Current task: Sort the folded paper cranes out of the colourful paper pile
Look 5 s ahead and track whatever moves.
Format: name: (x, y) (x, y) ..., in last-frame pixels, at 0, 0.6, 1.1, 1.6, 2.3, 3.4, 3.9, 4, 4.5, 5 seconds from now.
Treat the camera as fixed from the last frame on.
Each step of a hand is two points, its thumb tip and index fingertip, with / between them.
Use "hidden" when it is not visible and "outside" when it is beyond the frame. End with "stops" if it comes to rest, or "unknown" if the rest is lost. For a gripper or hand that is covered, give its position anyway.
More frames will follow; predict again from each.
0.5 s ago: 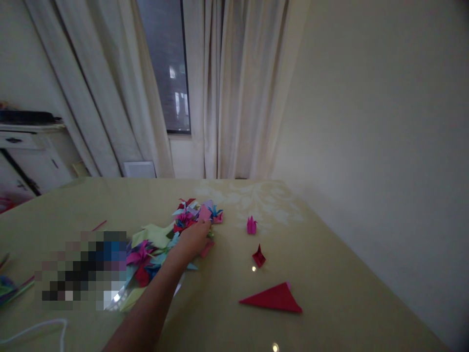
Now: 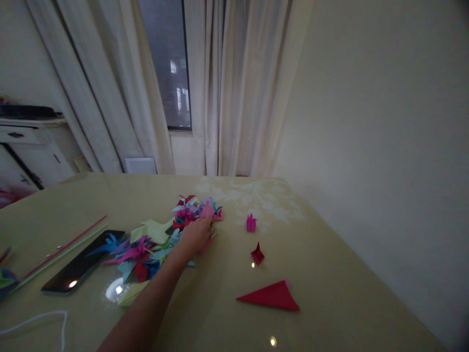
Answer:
small green origami piece: hidden (232, 218) (244, 224) (259, 228) (274, 241) (272, 257) stops
small yellow origami piece: hidden hidden hidden hidden hidden (235, 232) (235, 230) (235, 241) (237, 250) (239, 252)
left hand: (210, 232)/(211, 227) (226, 219)/(227, 219) (219, 221)/(222, 222) (218, 229)/(218, 231) (225, 224)/(229, 220) (234, 227)/(236, 226) (235, 226)/(237, 225) (234, 225)/(236, 225) (224, 245)/(226, 244) (229, 249)/(237, 251)

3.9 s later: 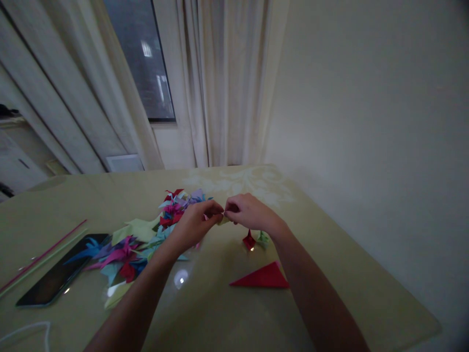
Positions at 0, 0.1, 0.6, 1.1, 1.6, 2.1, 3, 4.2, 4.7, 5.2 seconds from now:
small yellow origami piece: (223, 219) (224, 230) (228, 238) (231, 240) (234, 240) stops
pink folded paper triangle: (198, 206) (198, 206) (198, 206) (198, 206) (198, 206) (198, 206) (217, 213) (259, 280) (254, 283) (254, 283)
pink folded paper triangle: hidden hidden hidden hidden hidden hidden hidden hidden (191, 217) (194, 228)
light blue folded paper triangle: hidden hidden hidden hidden hidden hidden hidden hidden (208, 218) (209, 230)
left hand: (222, 215)/(225, 214) (222, 214)/(224, 214) (215, 235)/(217, 234) (220, 238)/(228, 239) (210, 225)/(213, 223) (200, 227)/(203, 224) (218, 214)/(218, 216) (200, 211)/(203, 212) (199, 194)/(201, 189) (201, 196)/(204, 195)
right hand: (228, 214)/(227, 218) (230, 215)/(228, 217) (226, 230)/(226, 227) (228, 236)/(222, 230) (238, 233)/(232, 232) (240, 234)/(234, 233) (223, 206)/(223, 206) (275, 279)/(271, 261) (268, 283)/(263, 272) (267, 285)/(264, 269)

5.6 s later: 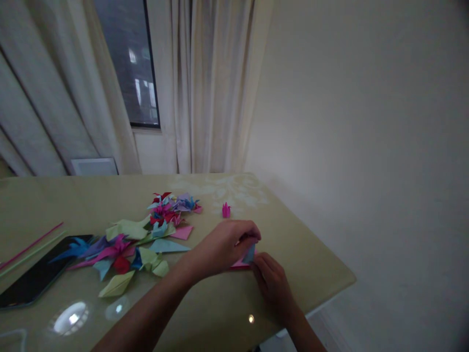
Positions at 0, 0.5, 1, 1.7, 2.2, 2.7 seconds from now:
pink folded paper triangle: (217, 223) (257, 232) (249, 244) (249, 257) (249, 260) (240, 266)
light blue folded paper triangle: (249, 254) (278, 238) (282, 238) (280, 239) (278, 239) (254, 255)
left hand: (253, 237)/(259, 242) (239, 231)/(244, 223) (229, 244)/(232, 246) (229, 261)/(232, 262) (231, 271)/(228, 267) (246, 255)/(252, 250)
right hand: (254, 264)/(249, 267) (275, 247)/(273, 258) (281, 247)/(279, 258) (278, 247)/(276, 256) (276, 247)/(274, 256) (255, 260)/(250, 257)

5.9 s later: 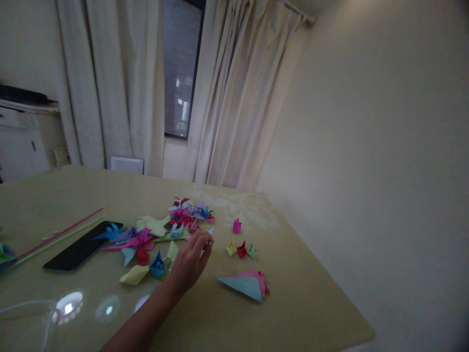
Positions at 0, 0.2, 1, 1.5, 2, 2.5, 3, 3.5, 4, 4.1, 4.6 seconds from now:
light blue folded paper triangle: (210, 233) (220, 242) (239, 250) (245, 255) (253, 280) (250, 276) stops
pink folded paper triangle: (196, 239) (196, 239) (196, 239) (196, 239) (196, 239) (196, 239) (206, 253) (206, 254) (201, 244) (201, 242) (219, 245)
left hand: (210, 243)/(213, 242) (216, 253)/(220, 253) (222, 256)/(221, 252) (225, 263)/(226, 259) (224, 276)/(232, 277) (227, 281)/(230, 281) (205, 258)/(207, 249) (205, 259)/(205, 251) (206, 243)/(202, 241) (206, 242)/(201, 241) (213, 252)/(221, 249)

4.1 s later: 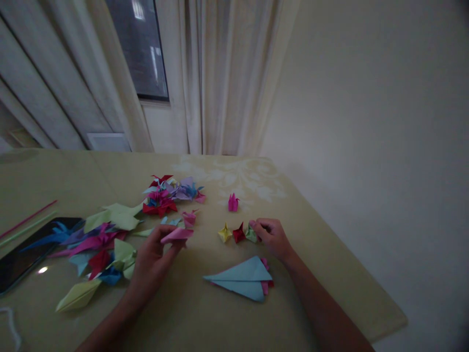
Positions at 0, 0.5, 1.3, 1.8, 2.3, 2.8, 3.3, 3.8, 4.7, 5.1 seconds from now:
pink folded paper triangle: (178, 236) (204, 237) (234, 268) (247, 264) (246, 260) (243, 261) (241, 261) (243, 266) (242, 275) (242, 275)
light pink paper crane: (190, 217) (190, 217) (190, 217) (190, 217) (190, 217) (190, 217) (190, 217) (190, 217) (194, 214) (208, 229)
left hand: (184, 236)/(180, 233) (194, 249)/(208, 240) (208, 259)/(216, 256) (225, 282)/(234, 265) (227, 286)/(231, 278) (226, 282)/(228, 279) (225, 281)/(229, 277) (222, 276)/(229, 275) (189, 226)/(198, 216) (202, 236)/(209, 231)
right hand: (250, 221)/(259, 240) (250, 221)/(260, 239) (250, 222)/(260, 240) (248, 221)/(258, 239) (245, 226)/(257, 243) (236, 240)/(243, 244) (237, 245)/(244, 248) (235, 248)/(242, 251) (242, 229)/(249, 242) (245, 228)/(245, 237)

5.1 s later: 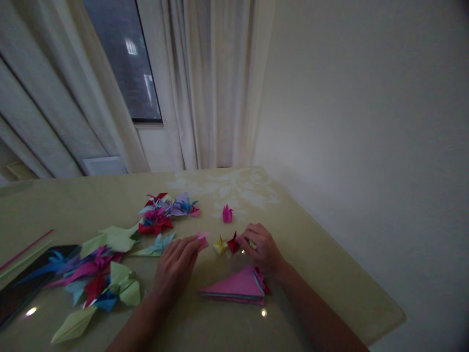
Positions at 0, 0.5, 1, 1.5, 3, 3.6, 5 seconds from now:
light pink paper crane: (202, 242) (227, 252) (247, 219) (246, 220) (242, 221) stops
light blue paper crane: (161, 244) (161, 244) hidden hidden (220, 257) (220, 253) (226, 286)
left hand: (197, 249)/(203, 243) (217, 273)/(232, 257) (182, 241)/(190, 227) (173, 240)/(184, 228) (212, 253)/(212, 238) (212, 252)/(213, 250) (228, 275)/(230, 290)
right hand: (237, 237)/(240, 246) (229, 248)/(226, 247) (250, 215)/(248, 215) (250, 218)/(247, 212) (223, 253)/(223, 252) (227, 250)/(226, 251) (228, 280)/(225, 274)

